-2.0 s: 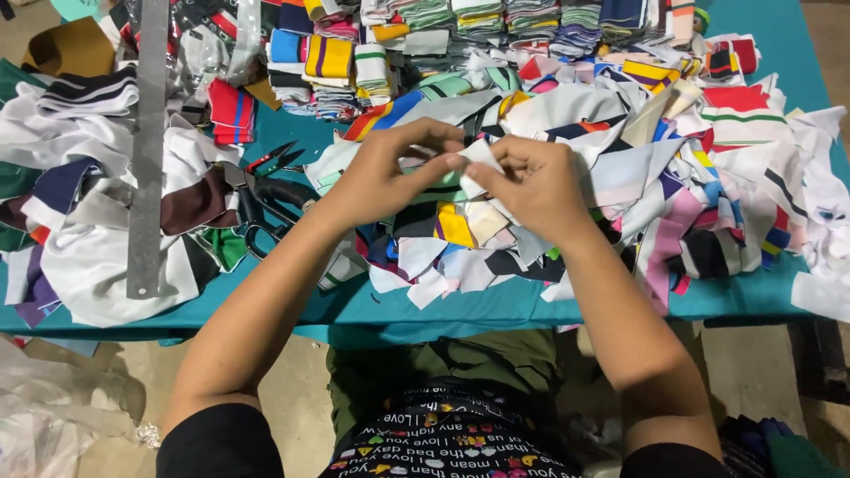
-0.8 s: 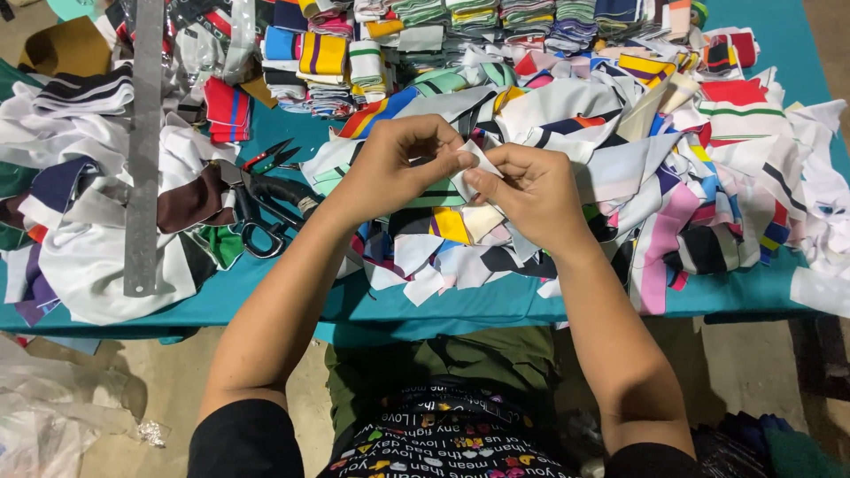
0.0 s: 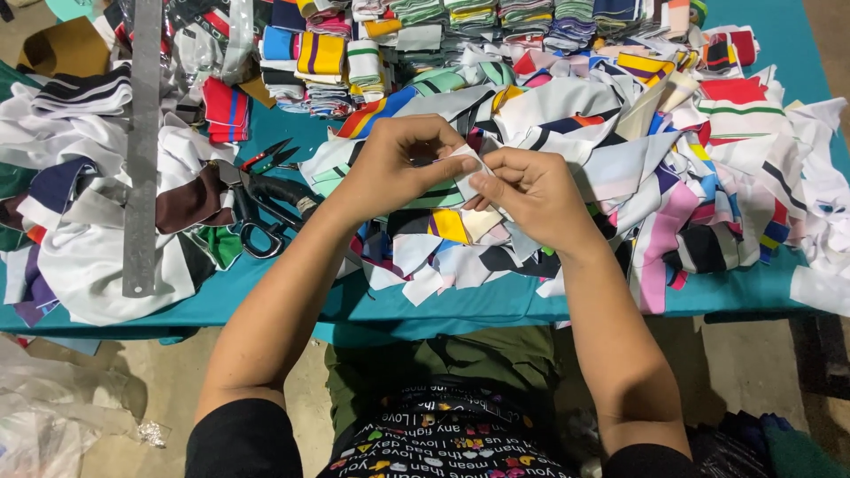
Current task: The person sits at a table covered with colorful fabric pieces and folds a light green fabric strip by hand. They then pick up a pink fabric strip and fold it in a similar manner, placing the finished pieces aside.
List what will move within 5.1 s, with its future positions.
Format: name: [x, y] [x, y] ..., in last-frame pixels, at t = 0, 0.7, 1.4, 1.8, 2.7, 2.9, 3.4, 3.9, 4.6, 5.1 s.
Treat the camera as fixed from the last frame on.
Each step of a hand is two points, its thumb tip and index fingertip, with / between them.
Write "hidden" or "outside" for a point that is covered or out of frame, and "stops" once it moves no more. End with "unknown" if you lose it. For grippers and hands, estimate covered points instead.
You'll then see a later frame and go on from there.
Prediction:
light green fabric strip with black stripes: [438, 195] [444, 198] [483, 193] [494, 194] [514, 139] [514, 138] [442, 148] [405, 150] [397, 154] [446, 144]
left hand: [473, 160]/[474, 155] [475, 172]/[483, 154] [418, 207]/[424, 201] [382, 227]/[381, 240] [406, 140]/[405, 128] [402, 147]/[398, 141] [400, 123]/[403, 128] [402, 123]/[409, 116] [405, 139]/[405, 128] [411, 129]/[426, 124]
right hand: [470, 178]/[463, 182] [475, 177]/[478, 190] [605, 164]/[590, 164] [632, 153]/[624, 168] [648, 135]/[645, 129] [660, 117]/[663, 109] [489, 109]/[486, 102] [410, 132]/[413, 127] [433, 132]/[416, 124] [427, 168]/[448, 151]

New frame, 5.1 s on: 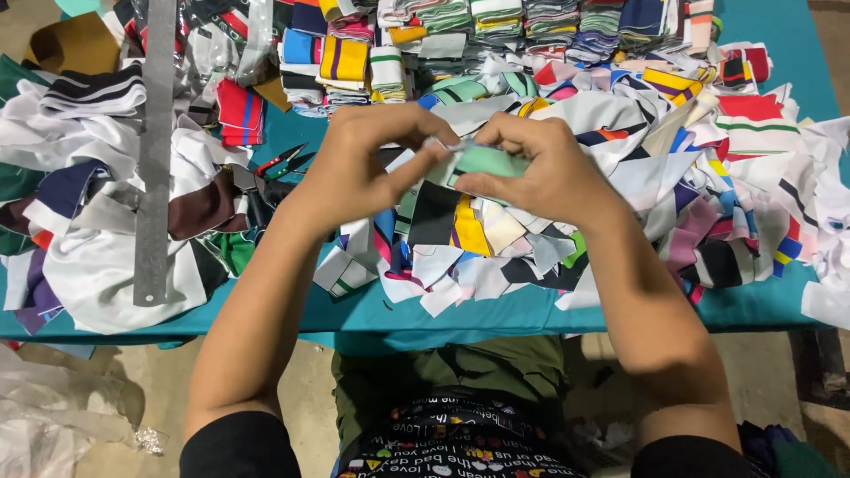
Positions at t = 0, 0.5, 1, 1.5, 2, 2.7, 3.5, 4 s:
light green fabric strip with black stripes: [475, 161] [463, 155] [467, 158] [465, 142] [462, 133] [463, 116] [456, 100] [454, 96]
left hand: [443, 146]/[459, 142] [441, 162]/[456, 138] [430, 156]/[448, 141] [422, 145]/[437, 116] [419, 140]/[426, 129] [407, 120]/[411, 114] [393, 107]/[397, 106] [394, 107]/[391, 96]
right hand: [454, 183]/[474, 166] [452, 158]/[462, 150] [474, 159]/[471, 155] [495, 136]/[488, 137] [510, 119]/[497, 121] [517, 103]/[510, 93] [518, 119]/[510, 109] [505, 107]/[536, 50]

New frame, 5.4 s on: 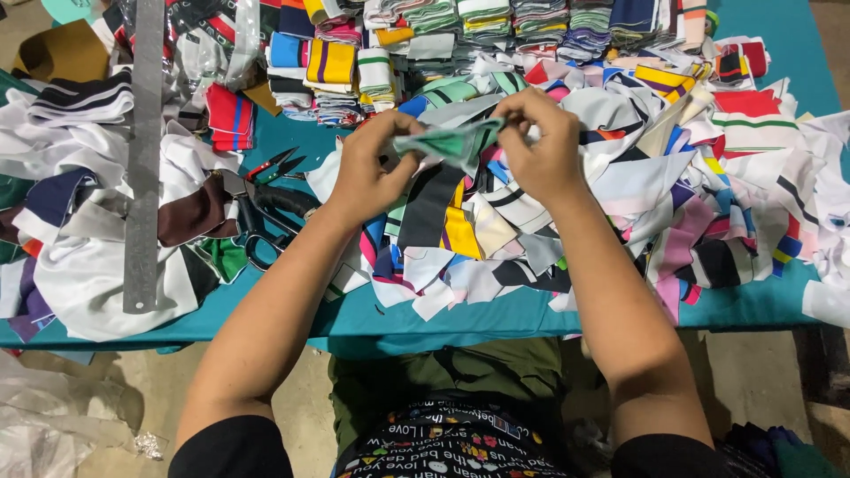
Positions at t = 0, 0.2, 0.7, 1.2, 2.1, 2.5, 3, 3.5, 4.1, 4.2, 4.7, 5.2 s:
light green fabric strip with black stripes: [452, 143] [448, 155] [450, 126] [442, 146] [485, 182] [504, 187] [509, 187] [495, 180] [495, 178] [494, 178] [500, 180] [500, 185]
left hand: [417, 151]/[424, 139] [416, 156]/[431, 141] [414, 151]/[418, 128] [401, 142]/[414, 124] [464, 168]/[491, 155] [501, 183]/[520, 169] [509, 164]/[522, 155] [469, 167]/[480, 152] [462, 174]/[451, 145] [464, 173]/[452, 167] [471, 183]/[471, 159] [471, 191]/[474, 172]
right hand: [506, 126]/[494, 125] [474, 145]/[464, 130] [504, 105]/[505, 83] [468, 162]/[457, 110] [495, 204]/[503, 121] [519, 198]/[507, 183] [527, 193]/[521, 197] [528, 180]/[514, 172] [520, 179]/[514, 176] stops

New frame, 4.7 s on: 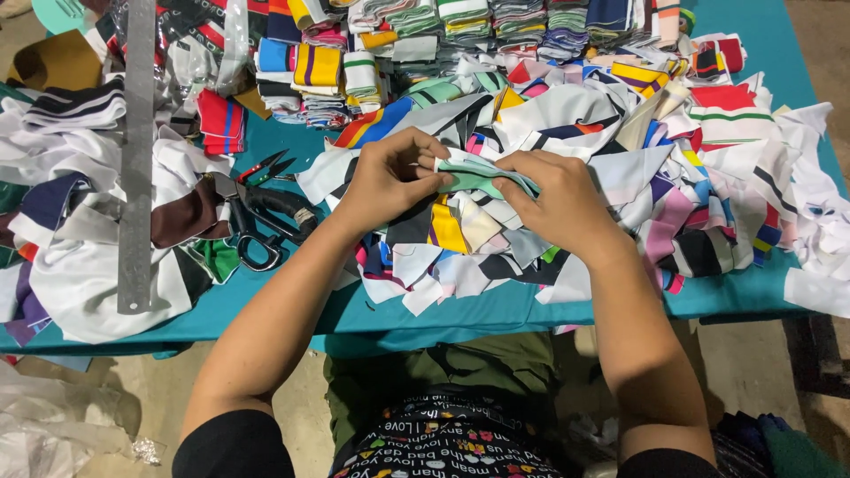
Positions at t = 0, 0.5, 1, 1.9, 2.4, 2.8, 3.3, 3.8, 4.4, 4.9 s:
light green fabric strip with black stripes: [481, 175] [481, 180] [473, 174] [454, 172] [457, 178] [481, 179] [491, 153] [442, 170] [446, 160] [445, 167]
left hand: [453, 179]/[452, 155] [453, 186]/[455, 168] [431, 169]/[439, 149] [444, 168]/[456, 144] [434, 172]/[446, 158] [445, 170]/[448, 156] [450, 182]/[460, 180] [432, 131]/[427, 180] [438, 165]/[445, 161] [435, 178]/[437, 174]
right hand: [502, 174]/[494, 171] [499, 176]/[494, 174] [496, 178]/[493, 174] [479, 177]/[485, 171] [483, 175]/[485, 174] [510, 179]/[504, 180] [515, 119]/[528, 127] [452, 164]/[451, 151] [469, 160]/[452, 139] [445, 171]/[442, 157]

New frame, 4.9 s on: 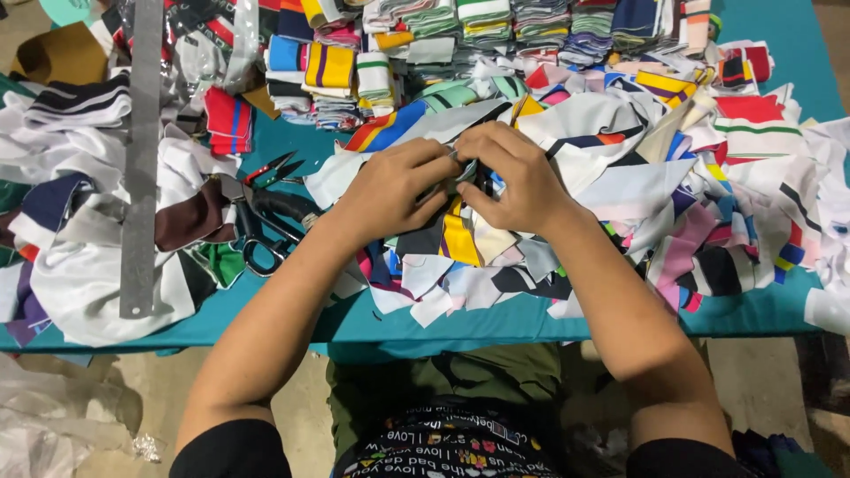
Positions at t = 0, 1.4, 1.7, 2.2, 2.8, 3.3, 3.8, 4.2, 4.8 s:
light green fabric strip with black stripes: [460, 175] [461, 157] [463, 151] [462, 158] [456, 171] stops
left hand: [449, 186]/[451, 182] [435, 161]/[438, 153] [432, 156]/[435, 149] [433, 157]/[440, 151] [430, 154]/[434, 149] [427, 160]/[430, 151] [441, 159]/[445, 147] [440, 161]/[446, 148] [445, 169]/[449, 154]
right hand: [459, 179]/[457, 165] [481, 151]/[481, 158] [487, 141]/[490, 142] [489, 158]/[488, 163] [490, 183]/[478, 188] [480, 179]/[478, 183] [467, 167]/[464, 166] [456, 163]/[456, 162] [456, 159]/[460, 159]

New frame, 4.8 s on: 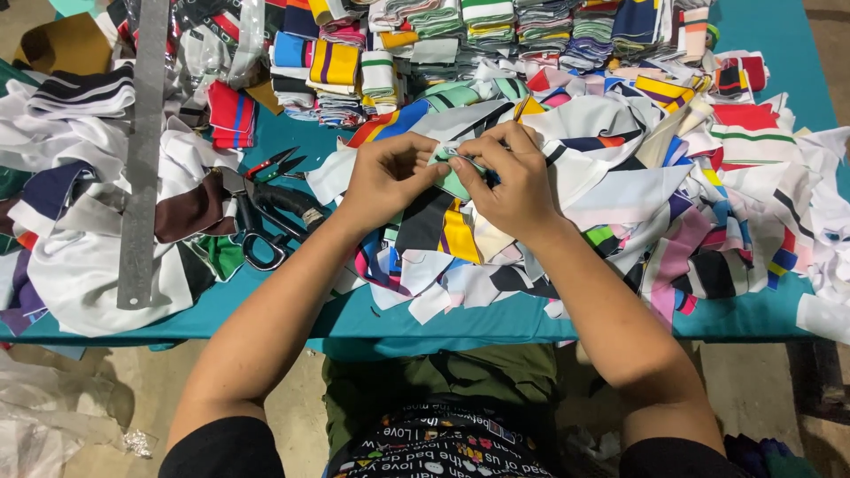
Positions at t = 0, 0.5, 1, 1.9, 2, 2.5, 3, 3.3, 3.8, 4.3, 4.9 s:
left hand: [445, 167]/[450, 152] [449, 177]/[452, 171] [456, 184]/[456, 164] [447, 169]/[459, 147] [445, 170]/[459, 147] [448, 168]/[446, 139] [452, 173]/[449, 169] [438, 171]/[444, 154] [440, 166]/[454, 161] [446, 172]/[447, 153] [444, 165]/[451, 155]
right hand: [457, 157]/[461, 158] [459, 168]/[460, 141] [485, 179]/[463, 155] [479, 162]/[465, 157] [480, 158]/[471, 148] [481, 152]/[473, 146] [466, 163]/[474, 136] [461, 170]/[454, 150] [471, 157]/[457, 156] [471, 161]/[446, 165] [460, 169]/[459, 154]

